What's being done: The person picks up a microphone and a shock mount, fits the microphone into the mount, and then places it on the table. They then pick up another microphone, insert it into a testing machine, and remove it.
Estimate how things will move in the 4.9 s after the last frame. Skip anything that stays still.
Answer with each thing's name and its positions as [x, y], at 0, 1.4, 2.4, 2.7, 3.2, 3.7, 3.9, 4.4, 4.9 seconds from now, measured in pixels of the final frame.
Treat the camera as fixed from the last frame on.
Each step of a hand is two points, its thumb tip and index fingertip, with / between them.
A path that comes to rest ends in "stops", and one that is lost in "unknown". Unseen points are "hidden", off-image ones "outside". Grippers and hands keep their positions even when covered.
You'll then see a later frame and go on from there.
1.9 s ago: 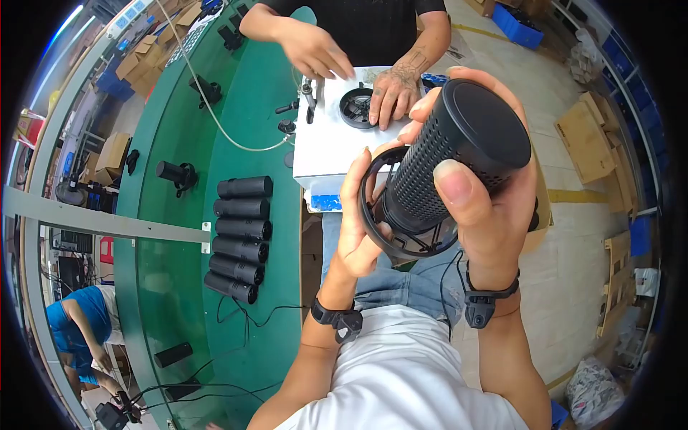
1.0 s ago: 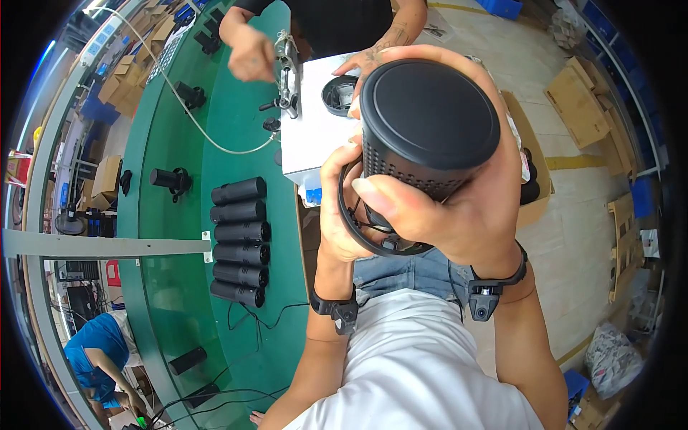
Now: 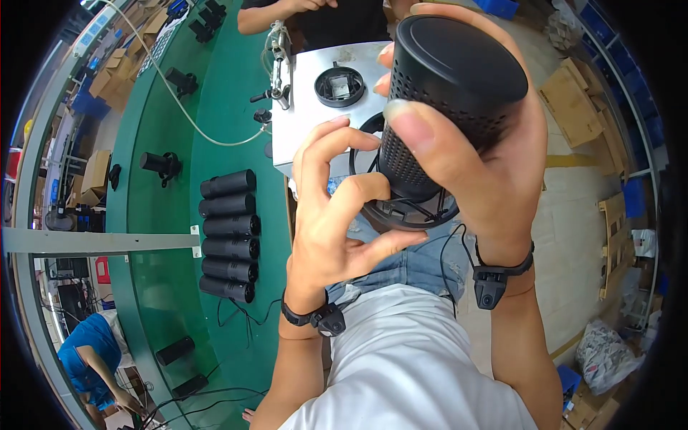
black cylindrical microphone: [443, 107] [455, 144] [442, 160] [433, 156] [421, 152] [345, 200] [195, 201] [159, 200] [162, 172]
black ring shock mount: [405, 177] [398, 189] [406, 221] [399, 211] [387, 222] [335, 215] [222, 202] [177, 202] [175, 177]
black cylindrical microphone: [174, 350] [174, 350] [174, 350] [174, 350] [174, 350] [174, 350] [174, 350] [174, 350] [132, 321]
left hand: [416, 232]/[382, 190] [417, 231]/[339, 132] [358, 189]/[401, 166] [344, 208]/[379, 159] [361, 192]/[381, 190] [351, 233]/[320, 178] [206, 198]/[182, 189] [160, 191]/[150, 209] [135, 298]/[123, 309]
right hand: [398, 129]/[427, 25] [454, 175]/[465, 43] [455, 207]/[422, 47] [421, 209]/[424, 50] [428, 228]/[437, 49] [329, 235]/[315, 193] [345, 208]/[329, 157] [402, 236]/[392, 213] [406, 234]/[398, 219]

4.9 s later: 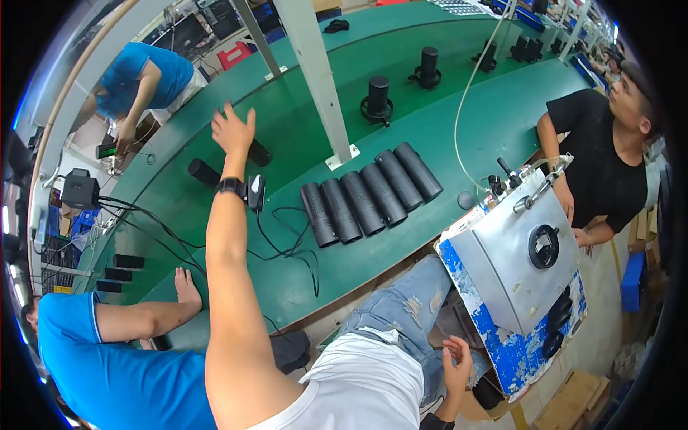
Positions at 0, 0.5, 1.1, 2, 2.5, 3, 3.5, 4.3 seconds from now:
black cylindrical microphone: [252, 148] [293, 163] [515, 307] [563, 244] [558, 245] [557, 242] [493, 281] [351, 103]
black ring shock mount: [544, 246] [544, 246] [544, 246] [544, 246] [544, 246] [544, 246] [484, 195] [363, 123]
left hand: [248, 115]/[229, 105] [274, 113]/[286, 106] [488, 321]/[492, 304] [460, 301]/[465, 304] [520, 162]/[513, 154] [499, 166]/[496, 157] [480, 294]/[496, 251] [354, 97]/[329, 86]
right hand: [445, 351]/[453, 339] [475, 329]/[481, 314] [545, 316]/[545, 287] [566, 233]/[575, 227] [559, 229]/[570, 236] [560, 227]/[571, 233] [481, 297]/[517, 258] [455, 374]/[457, 368]

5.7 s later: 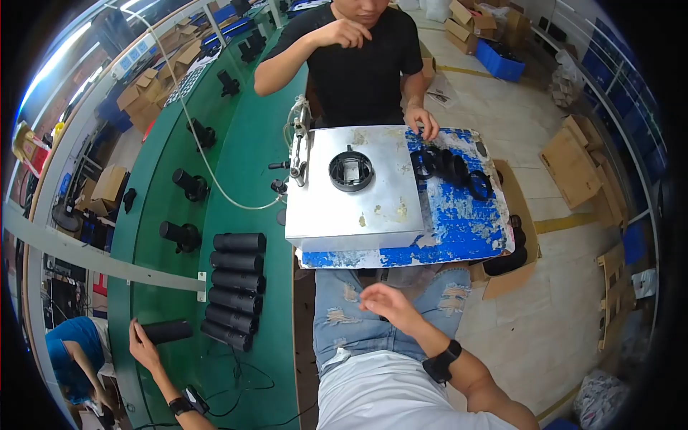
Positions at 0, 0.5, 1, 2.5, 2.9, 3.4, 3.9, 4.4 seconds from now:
black cylindrical microphone: [165, 332] [364, 265] [401, 251] [360, 152] [357, 151] [347, 146] [314, 166] [328, 197]
black ring shock mount: [350, 171] [350, 171] [350, 171] [350, 171] [350, 171] [341, 167] [298, 220] [325, 255]
left hand: [139, 325]/[136, 318] [320, 259]/[320, 234] [344, 261]/[380, 279] [313, 243]/[325, 239] [274, 161]/[270, 161] [270, 166]/[261, 159] [343, 246]/[254, 173] [331, 249]/[330, 202]
right hand: [367, 303]/[363, 296] [381, 250]/[344, 249] [433, 248]/[393, 210] [349, 152]/[349, 140] [348, 154]/[349, 142] [346, 129]/[352, 122] [270, 194]/[281, 105] [322, 212]/[322, 131]

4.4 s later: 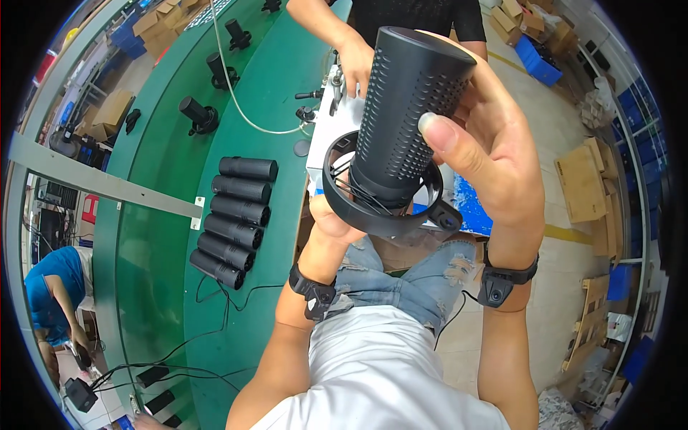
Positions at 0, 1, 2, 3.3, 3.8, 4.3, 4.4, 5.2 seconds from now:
black cylindrical microphone: [402, 120] [405, 116] [166, 142] [181, 131] stops
black ring shock mount: [382, 186] [391, 164] [185, 146] [191, 140] stops
black cylindrical microphone: [152, 375] [152, 375] [152, 375] hidden [148, 350] [149, 330] [151, 321] [431, 214]
left hand: [378, 185]/[379, 135] [327, 181]/[339, 133] [179, 132]/[158, 144] [142, 347]/[128, 355] [140, 348]/[132, 356] [145, 328]/[131, 330] [141, 319]/[127, 323] [387, 215]/[383, 160]
right hand: [430, 123]/[421, 46] [399, 126]/[420, 83] [405, 235]/[398, 210] [393, 263]/[392, 252] [388, 265]/[385, 255] [387, 263]/[386, 252] [388, 260]/[387, 248] [436, 202]/[398, 186]

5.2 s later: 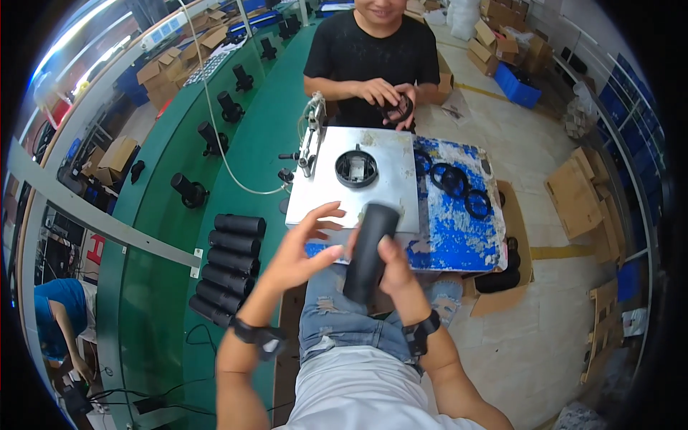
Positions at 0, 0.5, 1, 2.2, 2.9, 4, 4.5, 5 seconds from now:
black cylindrical microphone: [371, 253] [406, 233] [407, 213] [343, 139] [341, 145] [318, 87] [371, 221] [382, 233]
black ring shock mount: [356, 169] [356, 169] [356, 169] [356, 169] [356, 169] [304, 120] [352, 257] [353, 278]
left hand: [343, 258]/[340, 211] [367, 246]/[383, 243] [351, 222]/[383, 235] [338, 249]/[357, 255] [319, 223]/[332, 225] [280, 199]/[266, 167] [348, 297]/[351, 237] [347, 282]/[347, 259]
right hand: [386, 243]/[357, 232] [454, 218]/[426, 192] [466, 196]/[440, 173] [365, 130]/[373, 117] [355, 154]/[355, 140] [319, 117]/[326, 71] [370, 210]/[346, 160] [391, 231]/[366, 167]

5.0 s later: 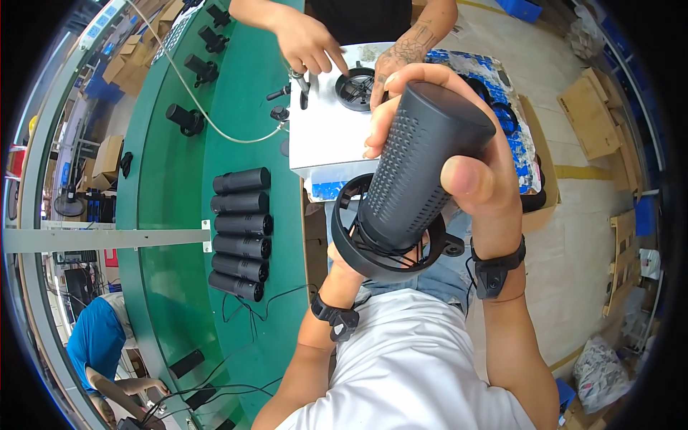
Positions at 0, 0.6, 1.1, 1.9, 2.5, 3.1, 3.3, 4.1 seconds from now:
black cylindrical microphone: [419, 167] [414, 172] [444, 149] [454, 156] [456, 165] [456, 170] [435, 169] [430, 167]
black ring shock mount: [388, 228] [376, 224] [407, 207] [412, 213] [414, 218] [411, 220] [404, 229] [399, 219]
left hand: [378, 227]/[374, 199] [341, 205]/[385, 190] [403, 234]/[392, 177] [387, 226]/[397, 176] [419, 256]/[408, 179] [388, 217]/[401, 187] [364, 197]/[407, 190] [351, 200]/[419, 199]
right hand: [479, 182]/[392, 78] [497, 165]/[396, 81] [457, 131]/[445, 53] [446, 154]/[460, 67] [451, 167]/[467, 75] [469, 181]/[478, 81] [479, 174]/[446, 70] [433, 162]/[443, 67]

